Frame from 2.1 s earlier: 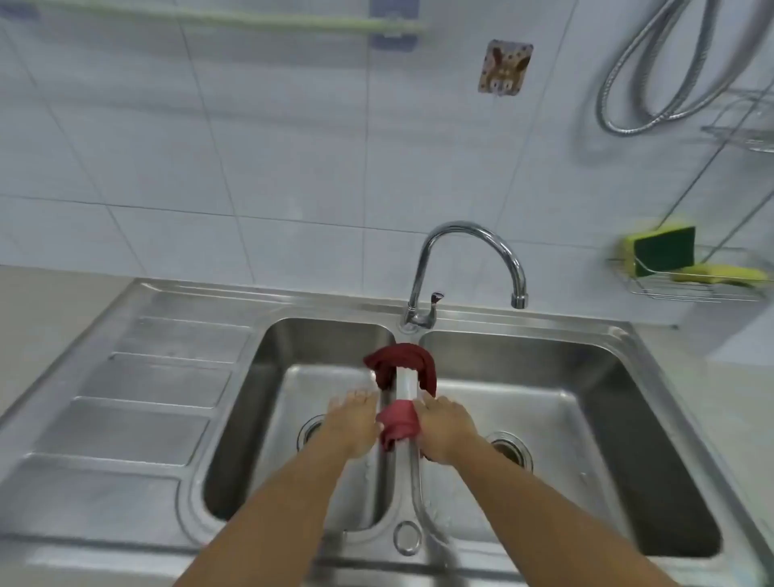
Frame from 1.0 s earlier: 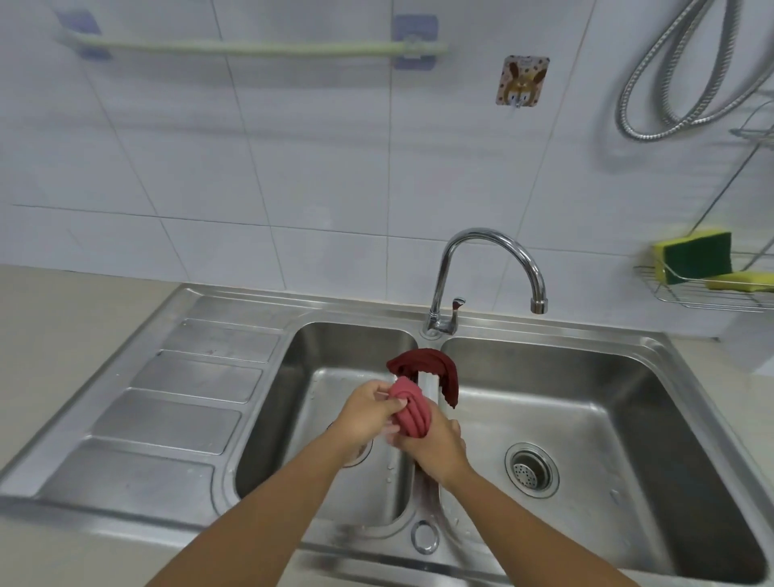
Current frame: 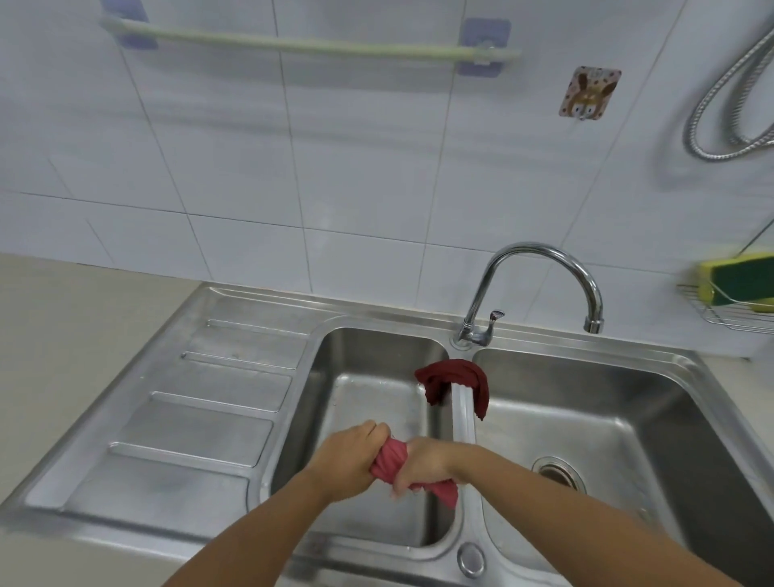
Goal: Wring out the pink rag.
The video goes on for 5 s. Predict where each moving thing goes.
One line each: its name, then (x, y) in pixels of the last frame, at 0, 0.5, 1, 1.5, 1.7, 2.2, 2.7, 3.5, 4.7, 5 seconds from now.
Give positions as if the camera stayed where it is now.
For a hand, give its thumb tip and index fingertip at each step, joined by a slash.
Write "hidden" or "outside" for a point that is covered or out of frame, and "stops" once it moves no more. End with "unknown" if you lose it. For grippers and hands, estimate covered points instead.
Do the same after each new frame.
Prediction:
pink rag: (399, 465) (384, 460) (369, 466) (377, 474) (380, 486) (387, 463) (381, 460) (383, 468) (383, 455) (385, 444)
left hand: (380, 458)/(383, 442) (377, 489)/(370, 486) (366, 491)/(367, 472) (376, 484)/(373, 451) (365, 491)/(367, 477) (385, 492)/(380, 493) (365, 462)/(366, 452) (382, 460)/(366, 454) (387, 459)/(382, 443) (378, 446)/(371, 446)
right hand: (395, 497)/(396, 483) (393, 452)/(396, 443) (387, 477)/(387, 466) (370, 501)/(388, 493) (373, 524)/(391, 507) (401, 460)/(400, 451) (392, 467)/(391, 449) (384, 494)/(400, 497) (385, 432)/(389, 437) (395, 419)/(385, 424)

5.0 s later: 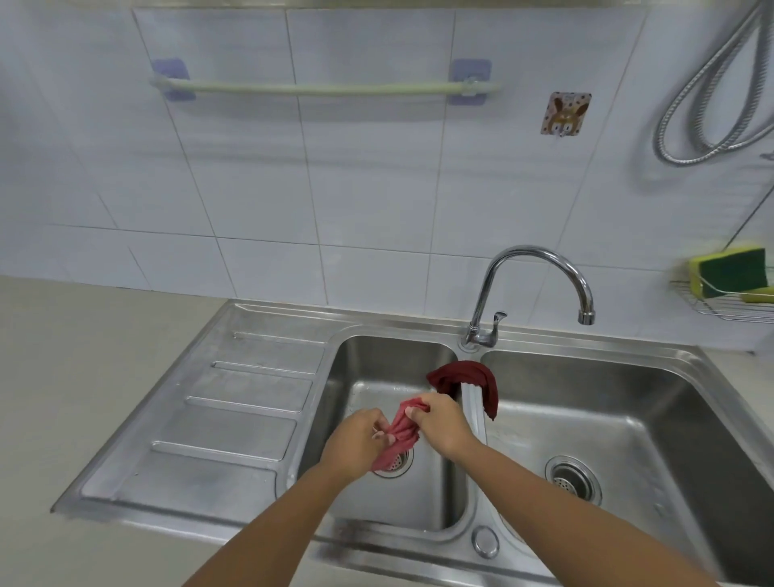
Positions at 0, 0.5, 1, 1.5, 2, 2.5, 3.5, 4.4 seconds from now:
pink rag: (400, 433) (393, 427) (392, 426) (395, 428) (387, 414) (431, 443) (392, 455) (405, 472)
left hand: (393, 435)/(387, 435) (394, 406)/(389, 415) (393, 398)/(392, 402) (396, 393)/(392, 388) (374, 362)/(373, 360) (398, 419)/(399, 411) (347, 411)/(330, 405) (352, 478)/(333, 477)
right hand: (408, 409)/(399, 415) (409, 395)/(402, 398) (422, 390)/(409, 384) (407, 381)/(405, 383) (407, 417)/(413, 419) (394, 392)/(390, 395) (417, 429)/(428, 423) (462, 427)/(453, 447)

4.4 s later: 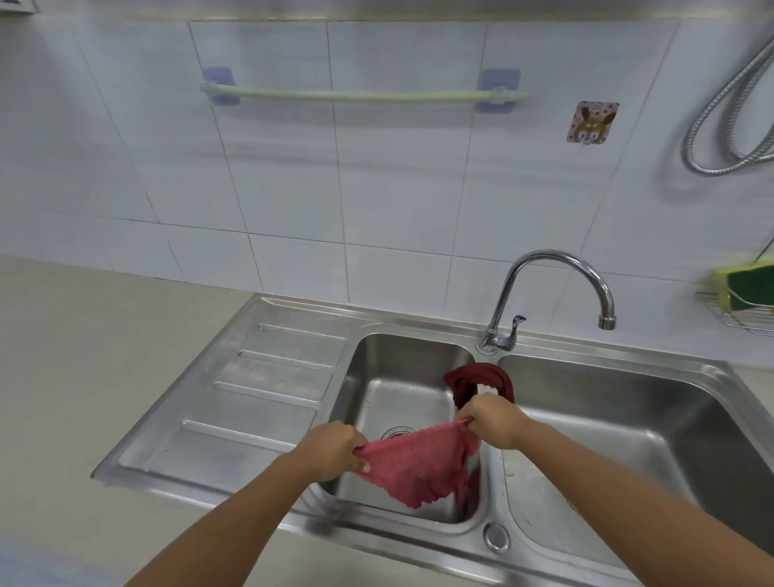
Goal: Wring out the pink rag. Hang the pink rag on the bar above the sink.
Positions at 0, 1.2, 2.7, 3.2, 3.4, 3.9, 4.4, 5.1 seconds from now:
pink rag: (420, 464) (409, 414) (370, 355) (355, 331) (348, 306) (341, 248) (315, 152) (313, 144)
left hand: (369, 466)/(350, 463) (340, 373)/(336, 382) (306, 312)/(314, 312) (300, 280)/(293, 278) (287, 260)/(277, 260) (277, 197)/(260, 192) (248, 90)/(247, 98) (266, 81)/(264, 96)
right hand: (478, 424)/(468, 443) (465, 391)/(459, 389) (425, 314)/(421, 312) (408, 272)/(403, 272) (410, 258)/(411, 256) (419, 180)/(417, 176) (380, 83)/(382, 84) (356, 81)/(371, 104)

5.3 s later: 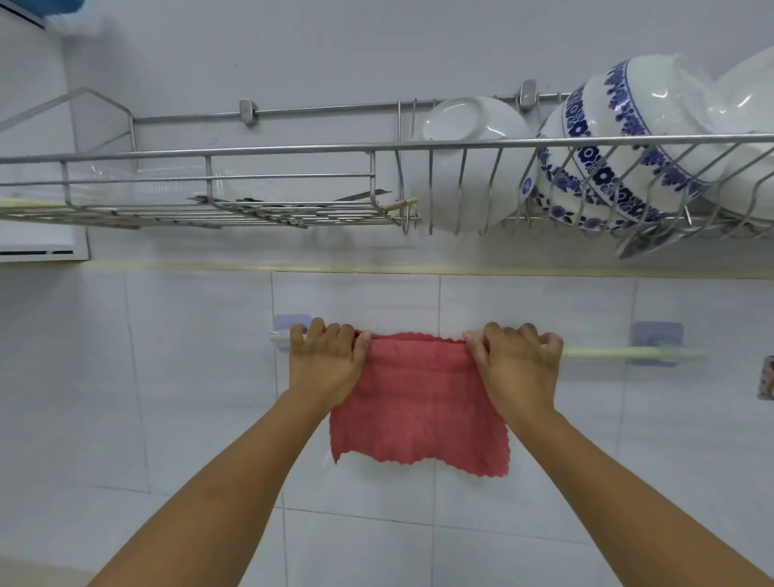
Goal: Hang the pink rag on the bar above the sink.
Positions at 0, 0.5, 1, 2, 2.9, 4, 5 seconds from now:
pink rag: (418, 401) (424, 400) (424, 389) (423, 384) (415, 384) (397, 381) (367, 367)
left hand: (364, 335)/(346, 346) (360, 331)/(338, 340) (374, 367)/(354, 335) (335, 378)/(328, 344) (346, 371)/(331, 330) (331, 373)/(316, 332) outside/(503, 561)
right hand: (471, 334)/(491, 351) (491, 335)/(506, 354) (481, 357)/(494, 351) (516, 363)/(506, 350) (481, 356)/(489, 342) (445, 371)/(466, 337) outside

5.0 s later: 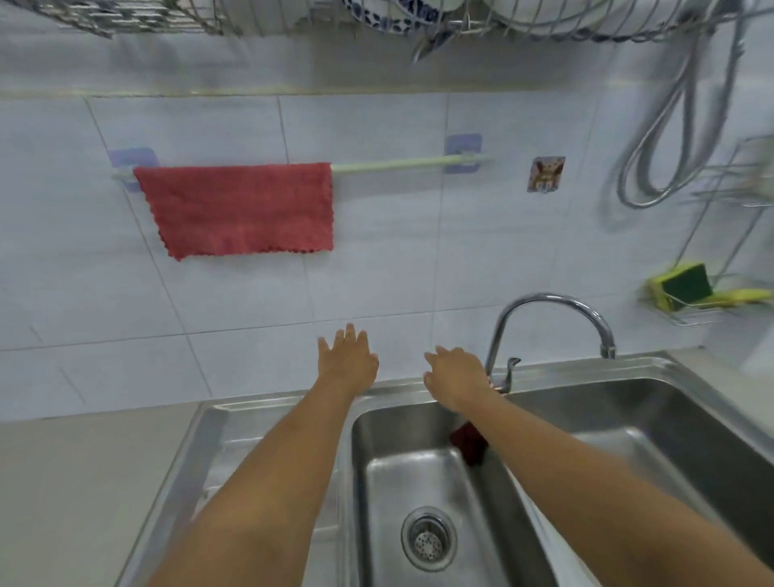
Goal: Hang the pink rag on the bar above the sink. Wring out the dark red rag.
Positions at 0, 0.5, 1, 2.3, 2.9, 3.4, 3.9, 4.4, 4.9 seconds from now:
dark red rag: (469, 442) (469, 442) (487, 444) (435, 454) (433, 501) (448, 517) (436, 520) (431, 530) (449, 533)
left hand: (371, 352)/(360, 327) (475, 425)/(461, 401) (497, 441)/(486, 410) (462, 444)/(457, 440) (434, 566)/(434, 491) (447, 528)/(443, 513) (474, 553)/(467, 551) (476, 555)/(464, 538) (482, 546)/(463, 515)
right hand: (428, 368)/(429, 356) (516, 432)/(507, 419) (521, 442)/(514, 421) (479, 488)/(471, 464) (473, 535)/(473, 530) (494, 555)/(493, 545) (476, 512)/(468, 501) (480, 527)/(474, 519) (493, 564)/(510, 549)

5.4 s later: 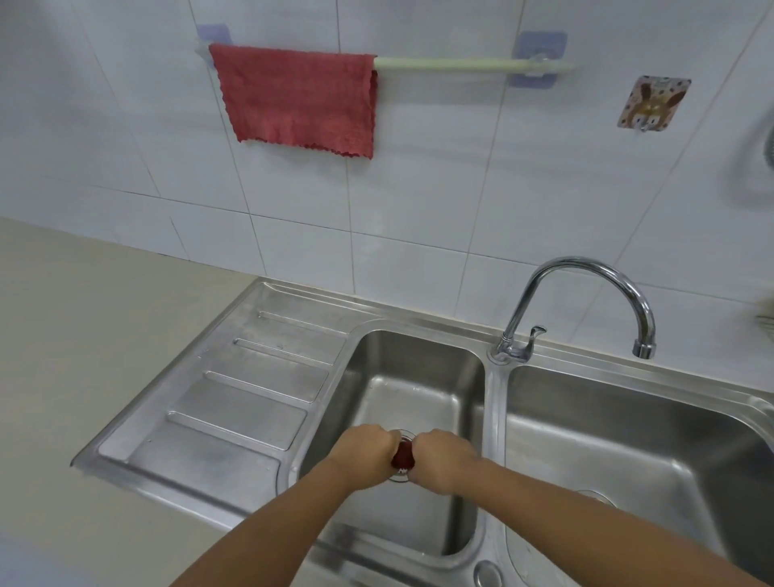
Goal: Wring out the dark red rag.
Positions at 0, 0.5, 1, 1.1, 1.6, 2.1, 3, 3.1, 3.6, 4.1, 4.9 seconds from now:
dark red rag: (403, 454) (410, 448) (406, 451) (405, 452) (403, 440) (411, 431) (421, 456) (421, 446) (420, 453) (404, 454) (400, 440)
left hand: (392, 451)/(385, 445) (412, 482)/(400, 469) (418, 482)/(401, 475) (416, 485)/(398, 475) (393, 465)/(382, 448) (414, 432)/(411, 410) (409, 414)/(406, 413) (407, 418)/(404, 412) (399, 437)/(405, 432) (421, 400)/(428, 400) (371, 398)/(371, 394)
right hand: (415, 468)/(420, 470) (415, 445)/(418, 433) (413, 450)/(419, 436) (413, 452)/(418, 437) (431, 448)/(423, 431) (421, 407)/(408, 417) (430, 399)/(434, 407) (428, 398)/(432, 406) (439, 380)/(439, 385) (424, 438)/(423, 413) (429, 403)/(420, 401)

